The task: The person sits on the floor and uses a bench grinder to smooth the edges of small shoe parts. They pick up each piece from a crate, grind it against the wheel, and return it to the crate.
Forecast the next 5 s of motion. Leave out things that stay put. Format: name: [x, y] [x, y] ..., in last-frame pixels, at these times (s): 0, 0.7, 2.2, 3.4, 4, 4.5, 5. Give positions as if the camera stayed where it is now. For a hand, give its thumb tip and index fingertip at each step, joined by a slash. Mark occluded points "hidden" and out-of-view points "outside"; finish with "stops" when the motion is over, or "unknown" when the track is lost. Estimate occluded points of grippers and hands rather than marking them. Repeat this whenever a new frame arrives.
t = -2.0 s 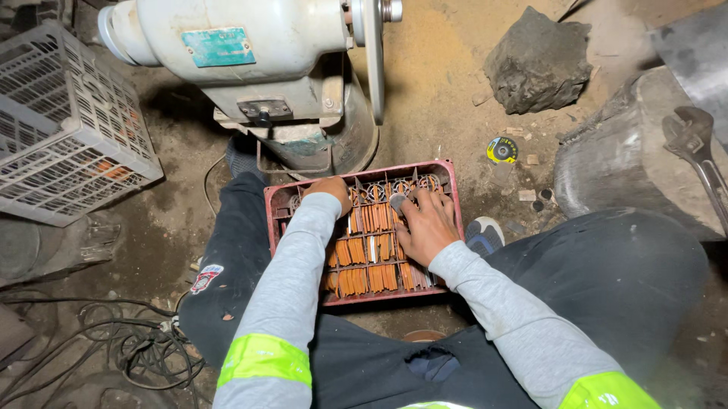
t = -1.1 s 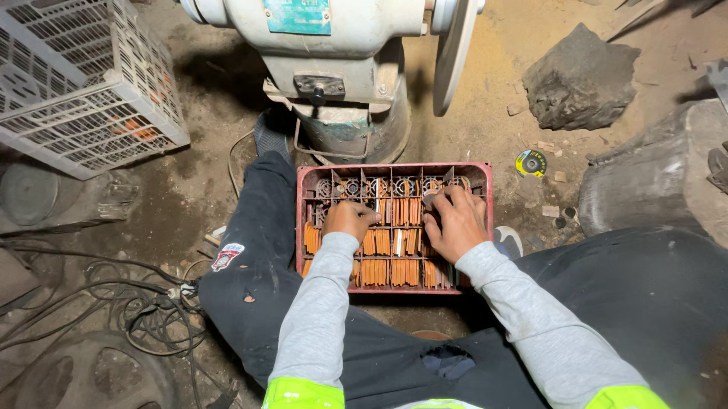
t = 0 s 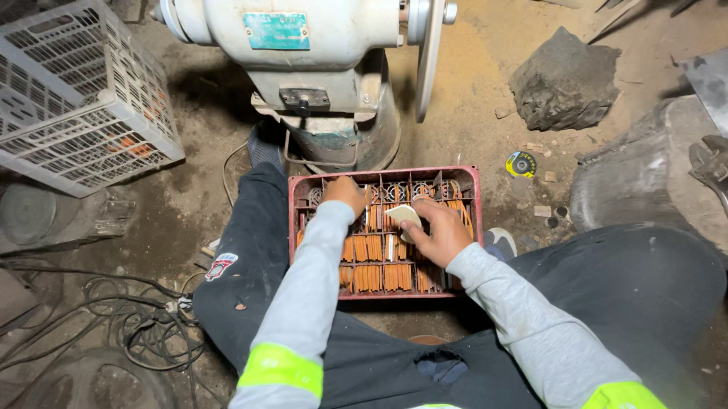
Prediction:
white curved shoe piece: [404, 215] [422, 209] [422, 213] [404, 223] [381, 244] [374, 248] [384, 251]
white curved shoe piece: [367, 208] hidden [361, 217] [399, 236] [378, 245] [371, 249] [382, 252]
left hand: [360, 188]/[356, 189] [360, 190]/[349, 187] [354, 238]/[350, 236] [391, 239]/[389, 227] [358, 228]/[364, 212] [337, 225]/[351, 211] [355, 220]/[366, 214]
right hand: [403, 224]/[408, 217] [418, 209]/[424, 204] [422, 214]/[421, 201] [416, 219]/[418, 220] [390, 257]/[386, 236] [382, 276]/[386, 254] [386, 273]/[393, 253]

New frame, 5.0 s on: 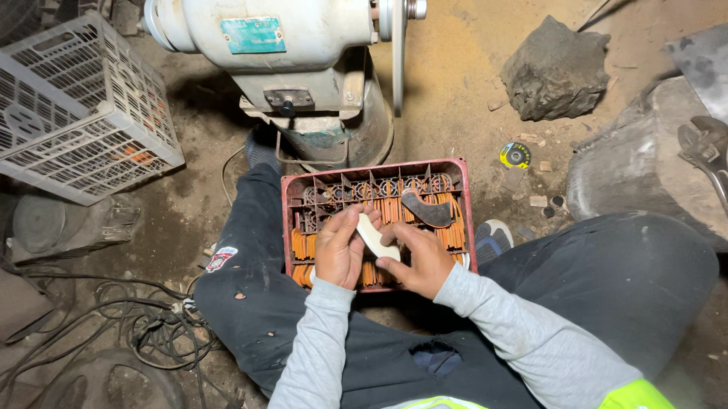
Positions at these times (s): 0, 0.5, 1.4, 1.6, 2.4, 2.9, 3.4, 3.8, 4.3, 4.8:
dark grey curved shoe piece: [427, 211] [427, 211] [406, 206] [406, 208] [432, 210] stops
white curved shoe piece: [374, 239] [417, 204] [405, 216] [403, 219] [438, 231] stops
white curved shoe piece: [374, 241] [417, 207] [403, 219] [410, 222] [437, 233] stops
orange curved shoe piece: hidden hidden hidden hidden hidden hidden hidden hidden [424, 212] [452, 209]
left hand: [349, 212]/[361, 206] [340, 198]/[343, 196] [364, 219]/[361, 207] [372, 219]/[360, 205] [359, 177]/[358, 179] [358, 176]/[354, 178] [364, 183]/[352, 187] [364, 181]/[349, 188] [428, 236]/[421, 240] [430, 241]/[417, 232]
right hand: [381, 264]/[387, 243] [439, 225]/[432, 207] [415, 222]/[420, 206] [413, 222]/[417, 208] [388, 228]/[369, 212] [454, 243]/[444, 212] [433, 232]/[433, 204] [433, 231]/[433, 205] [432, 199]/[424, 206] [448, 208]/[459, 194]

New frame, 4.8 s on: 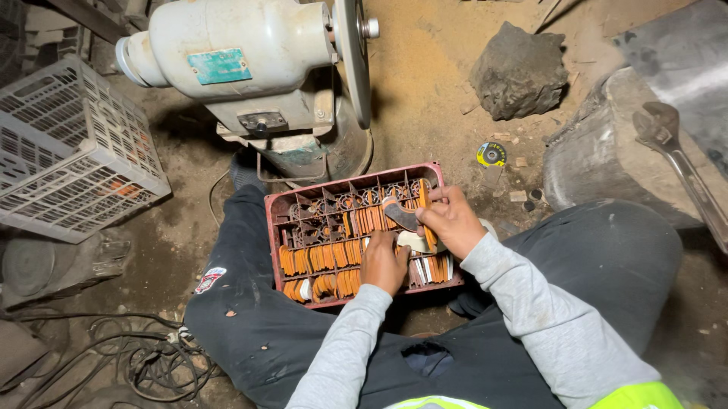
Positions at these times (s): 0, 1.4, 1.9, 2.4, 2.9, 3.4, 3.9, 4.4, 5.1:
orange curved shoe piece: [425, 214] [390, 204] [381, 189] [383, 184] [381, 187] [383, 188] [383, 189] [384, 188] [382, 183]
left hand: [408, 247]/[395, 239] [371, 205]/[372, 203] [356, 204]/[357, 200] [363, 188]/[364, 186] [351, 223]/[338, 228] [348, 219]/[333, 223] [348, 218]/[335, 223] [348, 223]/[336, 229] [353, 220]/[343, 225]
right hand: [421, 213]/[431, 199] [409, 225]/[387, 200] [412, 218]/[386, 181] [395, 209]/[386, 174] [386, 218]/[384, 169] [387, 211]/[388, 164] [386, 209]/[387, 163] [387, 209]/[386, 166] [378, 201]/[379, 171]

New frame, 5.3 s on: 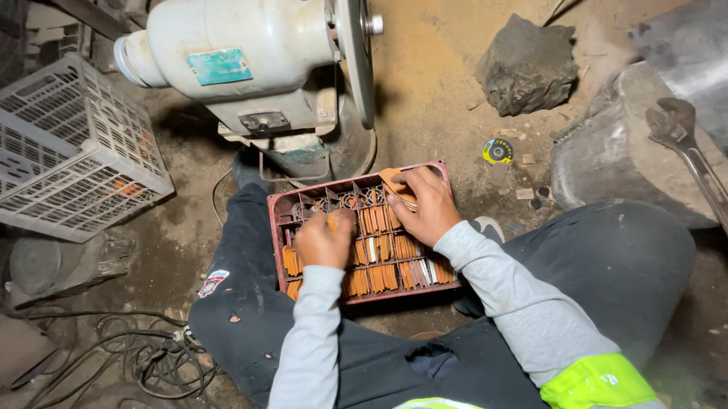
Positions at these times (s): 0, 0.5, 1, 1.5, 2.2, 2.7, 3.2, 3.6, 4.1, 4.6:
small stack of orange shoe pieces: [333, 225] [386, 220] [394, 205] [373, 231] [366, 251] [349, 294] [361, 306] [374, 319] [431, 203] [410, 189]
left hand: [341, 214]/[329, 226] [386, 250]/[369, 234] [267, 246]/[265, 241] [308, 238]/[315, 228] [341, 237]/[348, 222] [338, 274]/[349, 268] [351, 282]/[363, 281] [371, 295]/[381, 292] [351, 271]/[354, 261] [354, 269]/[356, 262]
right hand: [393, 201]/[399, 184] [374, 227]/[386, 234] [398, 224]/[407, 224] [378, 251]/[372, 239] [375, 280]/[381, 262] [363, 318]/[363, 299] [372, 330]/[383, 314] [381, 337]/[388, 319] [438, 230]/[448, 216] [420, 214]/[427, 188]

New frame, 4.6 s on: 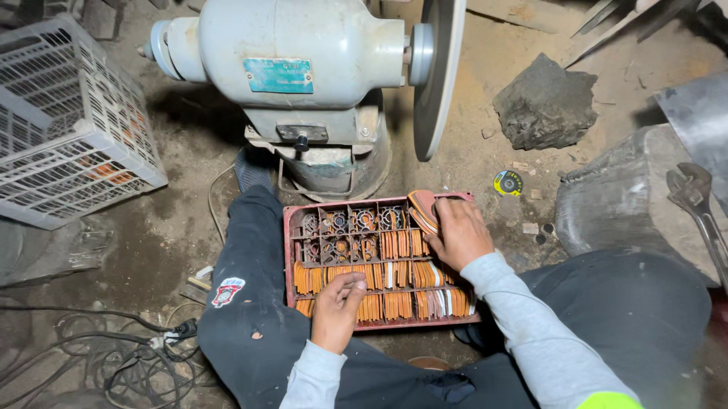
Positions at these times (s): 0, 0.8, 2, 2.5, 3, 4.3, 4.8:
reddish-orange curved shoe piece: hidden hidden [434, 212] [427, 186] [399, 196] hidden hidden
thin red curved piece: hidden hidden hidden hidden [450, 153] [427, 147] hidden
left hand: [363, 285]/[364, 278] [363, 280]/[364, 275] [421, 263]/[394, 225] [426, 214]/[413, 193] [402, 222]/[391, 207] unknown
right hand: [431, 236]/[440, 211] [422, 234]/[432, 214] [453, 209]/[450, 192] [458, 164]/[448, 159] [487, 150]/[478, 148] [430, 158]/[432, 146] [418, 161]/[412, 154]

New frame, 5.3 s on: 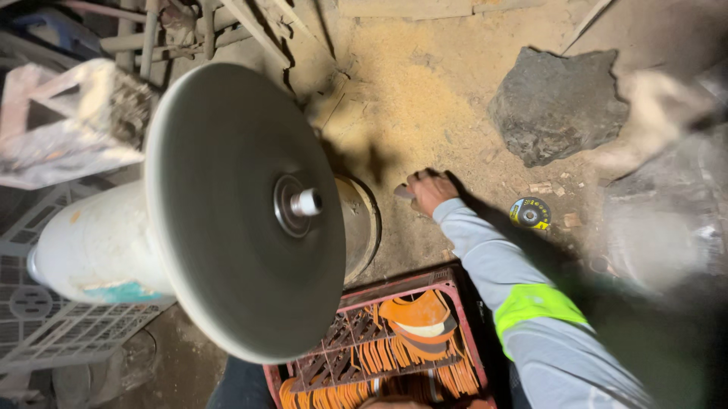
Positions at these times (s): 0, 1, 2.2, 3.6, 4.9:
white curved shoe piece: [424, 329] [400, 321] [383, 394] [396, 400] [396, 400]
orange curved shoe piece: [417, 315] [397, 310] [384, 366] [421, 374] [421, 374]
small stack of orange shoe pieces: [413, 308] [397, 304] hidden [415, 328] [415, 324]
reddish-orange curved shoe piece: hidden outside [356, 365] [365, 340] [376, 300]
right hand: [417, 200]/[411, 184] [417, 335]/[421, 288] [404, 389]/[395, 344] [437, 329]/[430, 307] [439, 322]/[430, 307]

